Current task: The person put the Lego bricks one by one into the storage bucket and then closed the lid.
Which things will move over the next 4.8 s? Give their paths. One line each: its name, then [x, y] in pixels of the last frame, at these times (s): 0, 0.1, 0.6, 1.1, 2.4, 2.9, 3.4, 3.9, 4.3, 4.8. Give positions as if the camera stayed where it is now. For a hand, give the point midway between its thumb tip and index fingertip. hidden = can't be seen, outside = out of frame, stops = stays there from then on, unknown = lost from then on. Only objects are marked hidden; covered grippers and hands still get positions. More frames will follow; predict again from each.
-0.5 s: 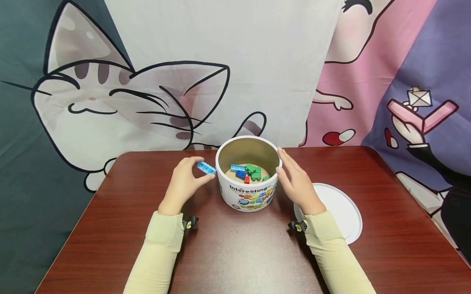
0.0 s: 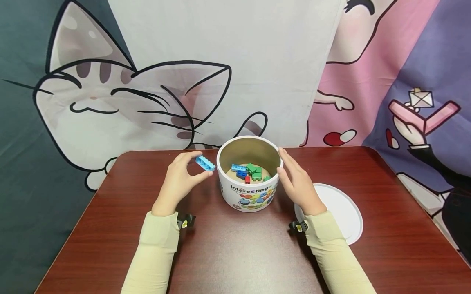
light blue Lego brick: [205, 164] [207, 163] [216, 160] [230, 161] hidden hidden hidden hidden hidden hidden
left hand: [205, 164] [206, 163] [216, 160] [229, 160] [240, 157] [242, 174] [262, 199] [284, 225] [295, 223] [300, 224]

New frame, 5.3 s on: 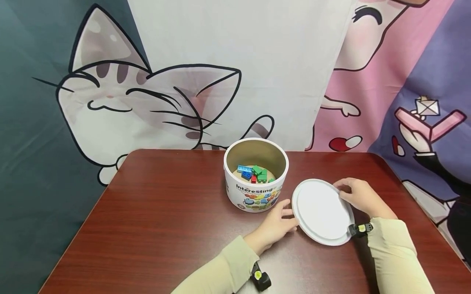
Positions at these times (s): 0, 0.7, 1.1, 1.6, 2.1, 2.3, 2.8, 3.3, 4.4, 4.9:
round white bucket lid: [323, 212] [322, 194] [330, 190] [300, 162] [273, 145] [265, 147] [262, 153] [259, 151] [257, 160] [257, 160]
left hand: [297, 213] [315, 219] [318, 226] [297, 200] [279, 181] [277, 180] [231, 155] [228, 154] [225, 159] [228, 155]
right hand: [337, 191] [339, 165] [353, 148] [336, 145] [289, 161] [289, 162] [292, 156] [288, 154] [283, 160] [280, 157]

